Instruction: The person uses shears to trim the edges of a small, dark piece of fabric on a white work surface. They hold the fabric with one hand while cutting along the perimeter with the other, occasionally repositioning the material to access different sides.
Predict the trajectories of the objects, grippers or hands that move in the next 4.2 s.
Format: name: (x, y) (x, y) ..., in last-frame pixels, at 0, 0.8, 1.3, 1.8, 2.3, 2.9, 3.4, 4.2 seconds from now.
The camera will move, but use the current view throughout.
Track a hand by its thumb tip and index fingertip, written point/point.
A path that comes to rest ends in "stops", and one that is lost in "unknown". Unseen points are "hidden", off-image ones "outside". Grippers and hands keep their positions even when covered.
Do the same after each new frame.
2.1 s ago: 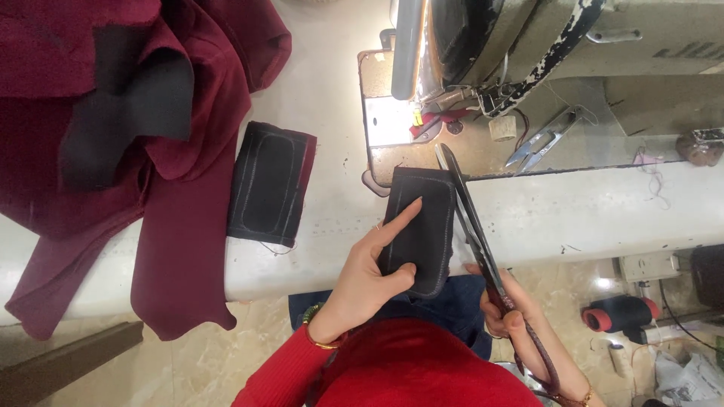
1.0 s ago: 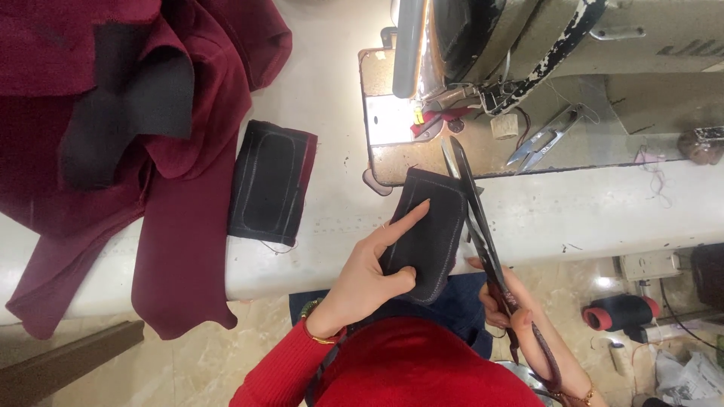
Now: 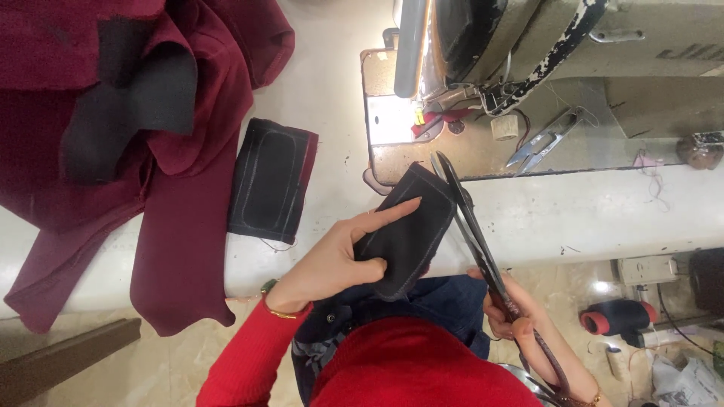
large tailor's shears: (491, 275) (497, 267) (465, 268) (463, 265) (460, 258) stops
small black fabric piece: (408, 230) (382, 190) (378, 181) (375, 179) (386, 181) (390, 181) (399, 190) (399, 193)
left hand: (382, 264)/(421, 203) (371, 233)/(388, 165) (395, 209)/(356, 154) (397, 207)/(354, 157) (407, 211)/(364, 158) (407, 214)/(367, 159) (416, 223)/(379, 165) (417, 225)/(381, 169)
right hand: (533, 320)/(467, 272) (537, 310)/(470, 268) (482, 282)/(440, 254) (487, 285)/(438, 252) (514, 312)/(440, 246) (497, 309)/(438, 255) (506, 301)/(437, 244) (506, 301)/(438, 245)

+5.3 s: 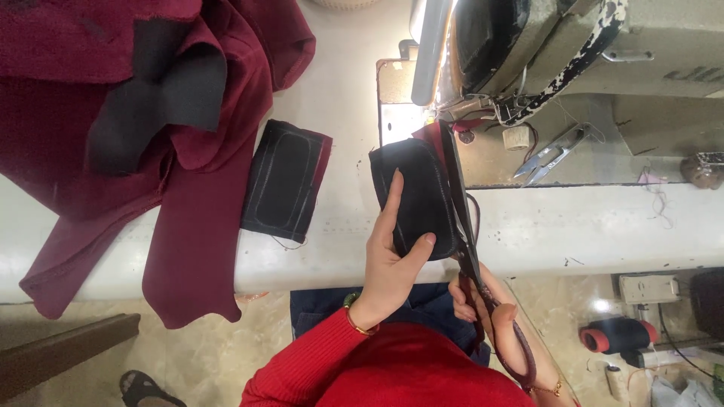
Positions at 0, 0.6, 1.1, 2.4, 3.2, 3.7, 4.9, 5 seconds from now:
small black fabric piece: (414, 200) (415, 202) (410, 204) (402, 210) (395, 211) (388, 210) (403, 215) (403, 215)
left hand: (428, 234)/(393, 172) (424, 235)/(392, 172) (419, 238)/(398, 175) (403, 247)/(398, 180) (390, 247)/(395, 182) (378, 246)/(391, 185) (398, 251)/(403, 187) (397, 250)/(402, 187)
right hand: (526, 299)/(454, 255) (507, 296)/(441, 249) (510, 309)/(447, 258) (520, 309)/(455, 259) (519, 313)/(458, 262) (516, 310)/(462, 265) (521, 308)/(459, 261) (524, 310)/(460, 261)

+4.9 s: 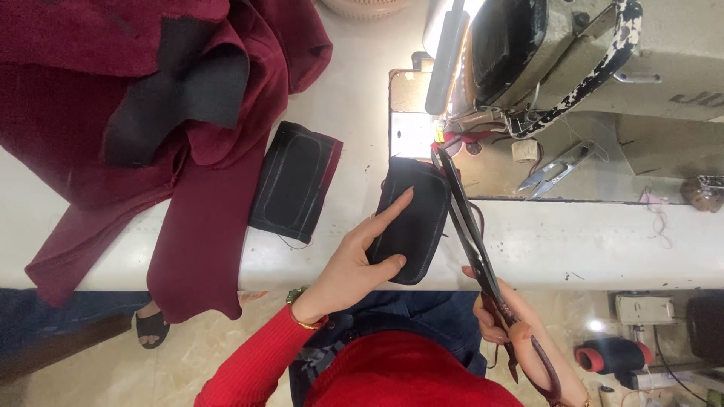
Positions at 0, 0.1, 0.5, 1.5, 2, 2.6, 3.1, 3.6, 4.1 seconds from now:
large tailor's shears: (484, 271) (484, 271) (484, 274) (489, 283) (486, 283) (481, 278) (480, 277) (480, 280) (470, 297)
small black fabric piece: (409, 220) (410, 221) (405, 219) (388, 218) (387, 221) (389, 224) (389, 225) (386, 226) (359, 144)
left hand: (404, 256)/(411, 193) (402, 255)/(411, 193) (392, 254)/(408, 192) (367, 253)/(398, 193) (361, 257)/(400, 201) (365, 257)/(402, 203) (364, 259)/(402, 203) (357, 259)/(400, 206) (367, 199)/(366, 123)
right hand: (523, 318)/(461, 269) (525, 320)/(462, 270) (530, 323)/(464, 270) (497, 308)/(472, 276) (541, 322)/(462, 271) (529, 307)/(452, 270) (530, 312)/(453, 272) (524, 322)/(454, 277) (515, 323)/(460, 302)

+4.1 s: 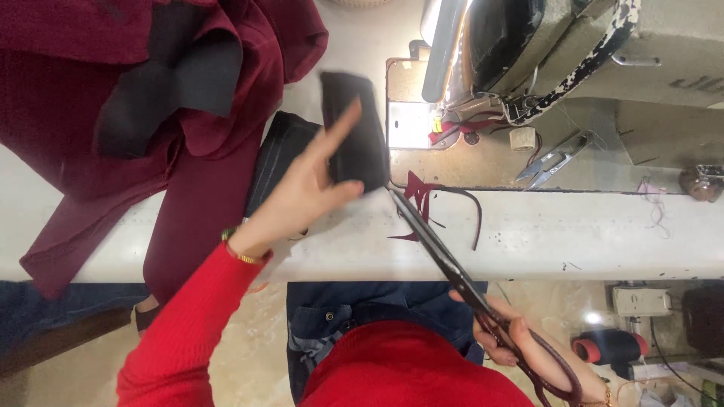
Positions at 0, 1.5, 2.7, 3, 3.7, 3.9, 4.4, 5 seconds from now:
large tailor's shears: (466, 287) (481, 280) (506, 282) (508, 285) (501, 280) (496, 278) (477, 280) (464, 266)
small black fabric piece: (354, 133) (330, 102) stops
small black fabric piece with maroon edge: (281, 158) (370, 204) (383, 197) (369, 179) (361, 204) (366, 208) (363, 219) (372, 217)
left hand: (361, 188)/(361, 111) (366, 197)/(365, 154) (387, 186)/(377, 163) (396, 192)/(404, 153) (350, 202)/(311, 176) (351, 198)/(333, 190) (364, 196)/(368, 171) (389, 204)/(407, 191)
right hand: (510, 312)/(456, 292) (540, 296)/(463, 286) (569, 300)/(482, 287) (568, 301)/(484, 287) (562, 299)/(479, 284) (558, 301)/(476, 284) (532, 299)/(459, 285) (515, 294)/(441, 264)

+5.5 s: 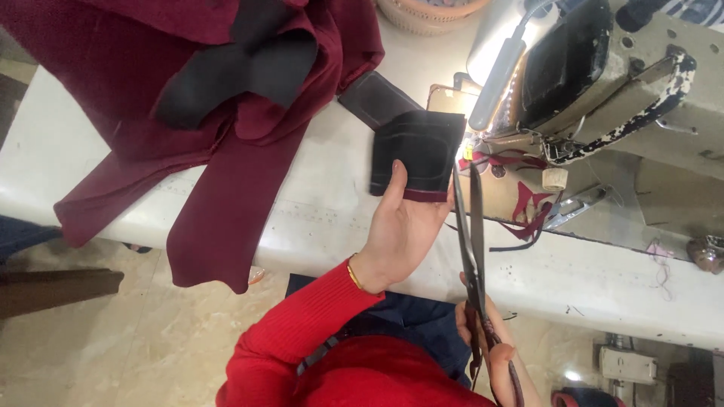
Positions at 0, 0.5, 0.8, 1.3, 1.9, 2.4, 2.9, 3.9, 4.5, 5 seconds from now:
large tailor's shears: (476, 292) (467, 296) (470, 277) (471, 276) (474, 279) (476, 283) (479, 289) (485, 299) (488, 301) (492, 307)
small black fabric piece with maroon edge: (416, 156) (416, 152) (431, 170) (434, 182) (429, 186) (428, 190) (429, 194) (425, 203) (425, 206) (424, 209)
left hand: (398, 157)/(438, 139) (390, 158)/(431, 137) (407, 176)/(449, 153) (412, 190)/(454, 164) (410, 194)/(459, 170) (411, 197)/(452, 174) (408, 200)/(448, 177) (407, 204)/(442, 187) (407, 205)/(445, 192) (409, 205)/(442, 195)
right hand: (478, 308)/(467, 273) (485, 290)/(445, 299) (494, 338)/(464, 266) (495, 333)/(463, 264) (496, 339)/(455, 268) (502, 343)/(454, 273) (501, 344)/(456, 277) (514, 354)/(463, 291) (499, 340)/(474, 298) (501, 322)/(475, 303)

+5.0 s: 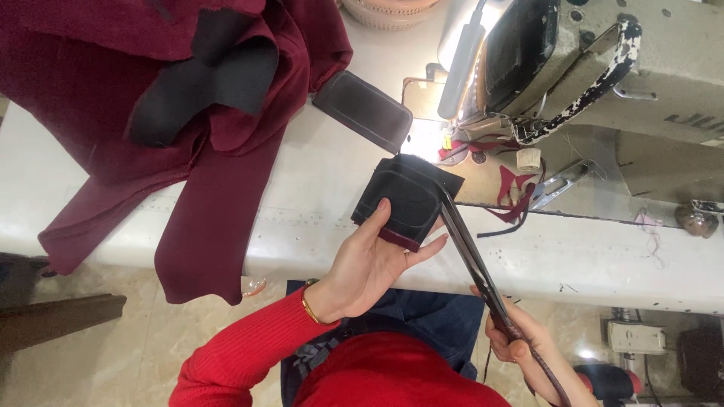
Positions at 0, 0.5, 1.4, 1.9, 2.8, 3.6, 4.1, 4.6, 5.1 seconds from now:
small black fabric piece with maroon edge: (405, 201) (412, 204) (428, 211) (428, 210) (429, 210) (421, 205) (413, 203) (399, 191) (416, 204)
left hand: (388, 199)/(422, 186) (393, 202)/(428, 187) (414, 213)/(450, 199) (413, 211)/(452, 199) (420, 211)/(452, 197) (411, 207)/(443, 196) (403, 208)/(429, 196) (391, 194)/(410, 181) (404, 202)/(423, 189)
right hand: (498, 305)/(471, 289) (536, 342)/(470, 286) (526, 331)/(466, 276) (529, 331)/(463, 275) (533, 329)/(461, 272) (523, 332)/(463, 279) (523, 340)/(465, 286) (509, 337)/(467, 290) (515, 333)/(468, 273)

